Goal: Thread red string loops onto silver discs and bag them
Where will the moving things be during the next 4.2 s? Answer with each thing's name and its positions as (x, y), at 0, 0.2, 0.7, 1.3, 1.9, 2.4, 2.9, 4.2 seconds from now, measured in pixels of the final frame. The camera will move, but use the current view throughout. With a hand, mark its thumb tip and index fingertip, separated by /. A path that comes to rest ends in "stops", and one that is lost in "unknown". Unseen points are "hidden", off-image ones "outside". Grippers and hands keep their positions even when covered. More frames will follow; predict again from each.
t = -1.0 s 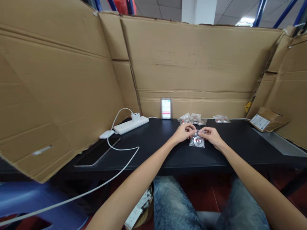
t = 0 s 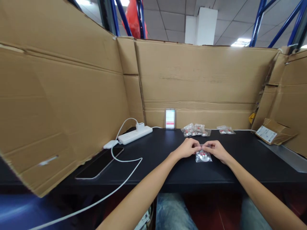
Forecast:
small clear zip bag with discs: (203, 155) (202, 156) (200, 155) (199, 152) (200, 150) (196, 145) (202, 142) (224, 131)
left hand: (201, 149)/(200, 153) (201, 150)/(200, 154) (198, 150)/(193, 154) (199, 148)/(197, 149) (197, 146)/(195, 147) (192, 143)/(191, 144) (200, 138)/(197, 140) (198, 140)/(197, 144)
right hand: (201, 149)/(201, 150) (201, 149)/(201, 151) (202, 149)/(203, 151) (204, 148)/(203, 148) (205, 145)/(206, 146) (206, 145)/(206, 145) (204, 145)/(206, 146) (232, 129)/(233, 130)

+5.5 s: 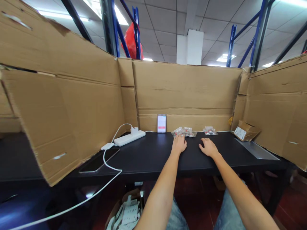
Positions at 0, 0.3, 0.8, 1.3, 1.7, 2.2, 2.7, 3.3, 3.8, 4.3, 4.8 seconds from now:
small clear zip bag: (192, 134) (192, 134) (195, 137) (194, 135) (195, 137) (197, 139) (188, 138) (186, 135) (189, 137) (189, 139) (190, 139)
silver disc: hidden hidden hidden hidden hidden hidden hidden (182, 134) (186, 136) (187, 138) (189, 140)
left hand: (186, 140)/(185, 137) (187, 138)/(185, 132) (190, 138)/(187, 131) (191, 137)/(189, 130) (194, 135)/(193, 136) (194, 134)/(196, 134) (189, 134)/(187, 133) (185, 133)/(183, 132) (189, 137)/(188, 134) (190, 138)/(188, 136) (190, 140)/(189, 138)
right hand: (200, 144)/(201, 141) (191, 142)/(194, 134) (194, 136)/(196, 137) (195, 136)/(195, 135) (196, 135)/(195, 133) (194, 133)/(195, 133) (193, 132)/(194, 135) (191, 133)/(190, 136) (190, 136)/(189, 140) stops

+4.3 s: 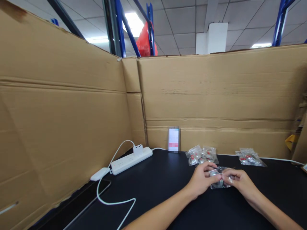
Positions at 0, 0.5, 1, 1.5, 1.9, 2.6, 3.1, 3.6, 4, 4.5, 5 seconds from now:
small clear zip bag: (220, 178) (223, 181) (227, 183) (225, 179) (214, 173) (212, 177) (210, 174) stops
silver disc: (215, 174) (219, 178) (222, 177) (225, 174) (230, 172) (233, 173) (232, 174) (230, 173) (230, 173) (230, 174) (226, 178)
left hand: (222, 179)/(217, 168) (223, 183)/(219, 174) (224, 180)/(219, 174) (219, 175)/(215, 172) (204, 170)/(202, 163) (196, 170)/(199, 163) (196, 171)/(201, 163) (197, 172)/(201, 163) (197, 171)/(201, 162) (198, 170)/(201, 163) (194, 170)/(197, 163)
right hand: (222, 178)/(221, 181) (224, 177)/(222, 180) (224, 179)/(223, 178) (228, 173)/(226, 173) (232, 168)/(233, 171) (232, 167)/(232, 171) (231, 167)/(232, 172) (227, 165)/(229, 171) (227, 166)/(229, 171) (227, 167)/(229, 173) (223, 170)/(225, 174)

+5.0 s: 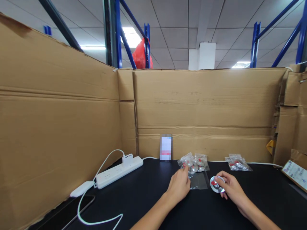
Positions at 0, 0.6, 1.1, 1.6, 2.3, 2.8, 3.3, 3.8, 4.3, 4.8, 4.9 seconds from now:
silver disc: hidden hidden (203, 183) (204, 189) (205, 198) (204, 194) (205, 193) (205, 190) (206, 190) (205, 189) (203, 190)
silver disc: (217, 184) (214, 187) (218, 184) (214, 195) (215, 193) (215, 192) (213, 191) (213, 190) (215, 193) stops
red string loop: hidden hidden (205, 187) (205, 194) (203, 203) hidden hidden hidden hidden (202, 189) (202, 189)
red string loop: hidden hidden (217, 186) hidden hidden hidden (216, 194) (215, 192) (216, 194) (216, 190) (218, 187)
left hand: (187, 179)/(190, 171) (205, 179)/(206, 182) (204, 179)/(205, 180) (209, 202)/(210, 208) (202, 197)/(206, 203) (203, 189)/(204, 195) (200, 191)/(203, 200) (199, 194)/(205, 196) (202, 191)/(207, 194) (201, 188)/(202, 194) (200, 183)/(201, 188)
right hand: (214, 177)/(217, 181) (208, 180)/(212, 184) (214, 179)/(215, 184) (213, 186)/(211, 186) (218, 193)/(219, 198) (214, 189)/(218, 198) (215, 188)/(215, 197) (215, 188)/(213, 196) (216, 190)/(215, 199) (216, 185)/(214, 191) (218, 183)/(217, 187)

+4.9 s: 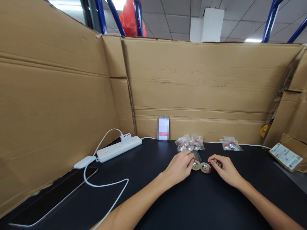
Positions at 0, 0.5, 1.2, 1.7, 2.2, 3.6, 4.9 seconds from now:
silver disc: (196, 165) (196, 165) (197, 165) (198, 166) (198, 166) (203, 163) (205, 166)
red string loop: (195, 164) (193, 160) (203, 179) stops
red string loop: (210, 164) (211, 159) (209, 169) (211, 162) (206, 179) (210, 160) (210, 164)
left hand: (193, 160)/(194, 164) (194, 163)/(196, 164) (198, 163)/(201, 164) (198, 168)/(200, 169) (199, 167)/(200, 165) (206, 164)/(206, 160) (209, 167)/(207, 160)
right hand: (210, 160)/(208, 164) (213, 161)/(212, 163) (204, 174)/(204, 175) (215, 163)/(214, 164) (211, 179)/(210, 179) (208, 163)/(205, 160) (209, 165)/(206, 166)

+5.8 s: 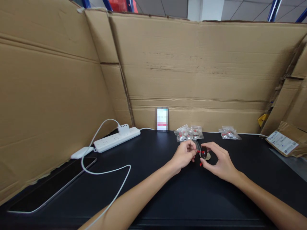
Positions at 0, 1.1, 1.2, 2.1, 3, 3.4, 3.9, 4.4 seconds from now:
silver disc: (203, 153) (190, 155) (191, 155) (191, 155) hidden hidden hidden hidden
silver disc: (207, 156) (205, 151) (205, 149) (192, 144) (201, 149) (202, 151) stops
red string loop: (201, 165) (201, 165) (201, 165) (201, 161) (208, 151) stops
red string loop: (201, 152) hidden hidden (191, 156) hidden hidden hidden hidden
left hand: (200, 151)/(196, 150) (194, 152)/(194, 149) (197, 149)/(196, 148) (191, 143)/(193, 146) (202, 154)/(205, 153) (204, 157)/(207, 157) (203, 155)/(208, 156) (205, 155)/(204, 156)
right hand: (204, 158)/(201, 147) (206, 148)/(209, 151) (207, 147)/(209, 148) (204, 162)/(201, 163) (206, 151)/(203, 152) (205, 152)/(204, 155) stops

